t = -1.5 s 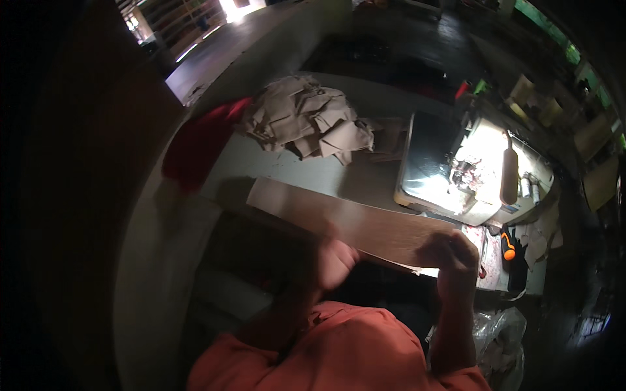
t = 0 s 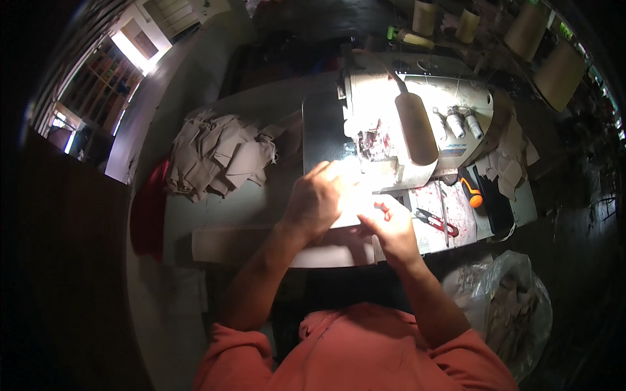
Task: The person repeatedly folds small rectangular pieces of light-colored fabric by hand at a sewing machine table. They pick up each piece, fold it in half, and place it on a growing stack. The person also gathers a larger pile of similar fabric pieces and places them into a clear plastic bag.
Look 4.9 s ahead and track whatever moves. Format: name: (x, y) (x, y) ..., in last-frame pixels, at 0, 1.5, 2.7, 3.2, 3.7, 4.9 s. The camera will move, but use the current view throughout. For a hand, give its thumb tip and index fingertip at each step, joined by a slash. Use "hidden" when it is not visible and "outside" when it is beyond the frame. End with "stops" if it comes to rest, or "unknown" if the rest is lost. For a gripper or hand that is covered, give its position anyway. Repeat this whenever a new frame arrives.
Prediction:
beige fabric strip: (342, 203) (286, 160) (286, 160) (286, 160) (286, 160) hidden
beige fabric strip: (293, 247) (293, 247) (289, 248) (272, 230) (310, 241) (349, 205)
left hand: (351, 188)/(351, 181) (367, 229)/(356, 223) (188, 267)/(182, 259) (173, 252)/(178, 233) (354, 257)/(350, 223) (347, 192)/(355, 180)
right hand: (363, 217)/(361, 206) (400, 242)/(393, 235) (362, 234)/(365, 232) (374, 214)/(368, 217) (364, 232)/(348, 234) (368, 214)/(366, 207)

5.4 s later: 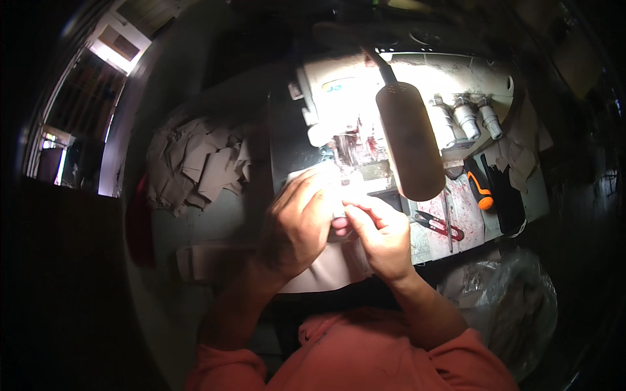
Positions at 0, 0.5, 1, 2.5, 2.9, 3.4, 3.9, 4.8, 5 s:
beige fabric strip: (323, 194) (292, 141) (245, 186) hidden hidden hidden hidden hidden hidden
beige fabric strip: (311, 270) (290, 269) (270, 276) (323, 217) (323, 201) (307, 173) (248, 159) stops
beige fabric strip: hidden hidden hidden (273, 267) (273, 267) (273, 267) (273, 267) (257, 264) (259, 263)
small metal tweezers: hidden (389, 226) (394, 251) hidden hidden (378, 208) (391, 228) hidden hidden
left hand: (324, 193)/(329, 181) (298, 125)/(302, 102) (266, 290)/(294, 265) (334, 197)/(325, 191) (332, 183)/(332, 174) (317, 168)/(319, 146) (334, 243)/(326, 236) (288, 292)/(320, 289) (327, 312)/(335, 308)
right hand: (349, 213)/(342, 200) (362, 248)/(366, 247) (374, 268)/(383, 248) (348, 236)/(343, 229) (353, 217)/(346, 205) (370, 224)/(361, 212) (400, 245)/(391, 237) (340, 256)/(339, 255) (345, 252)/(352, 246)

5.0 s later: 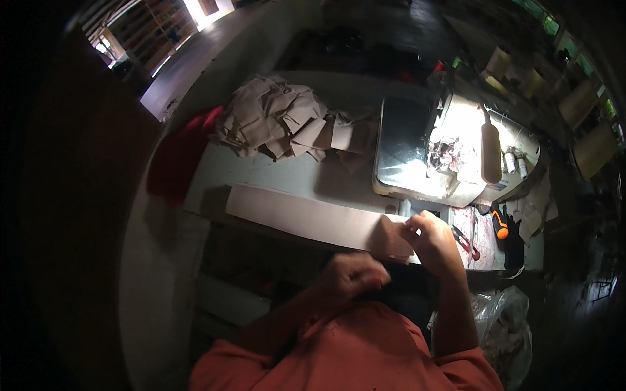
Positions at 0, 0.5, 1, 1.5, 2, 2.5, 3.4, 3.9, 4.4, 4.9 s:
beige fabric strip: (321, 220) (327, 199) (364, 222) (385, 231) (397, 203) (387, 188) (347, 135) stops
beige fabric strip: hidden (301, 216) (301, 216) (301, 216) (301, 216) (301, 216) (301, 216) (345, 220) (359, 222) (377, 235)
left hand: (376, 275)/(379, 276) (240, 200)/(263, 179) (401, 249)/(393, 201) (410, 215)/(408, 217) (412, 191)/(415, 184) (407, 176)/(413, 169) (403, 224)/(395, 215) (384, 277)/(387, 258) (366, 232)/(358, 193) (407, 264)/(407, 205)
right hand: (406, 228)/(411, 227) (405, 197)/(399, 196) (413, 219)/(400, 221) (413, 243)/(405, 240) (417, 218)/(417, 209) (419, 205)/(415, 195) (433, 245)/(427, 238) (408, 227)/(408, 226) (409, 220)/(398, 232) (412, 239)/(404, 232)

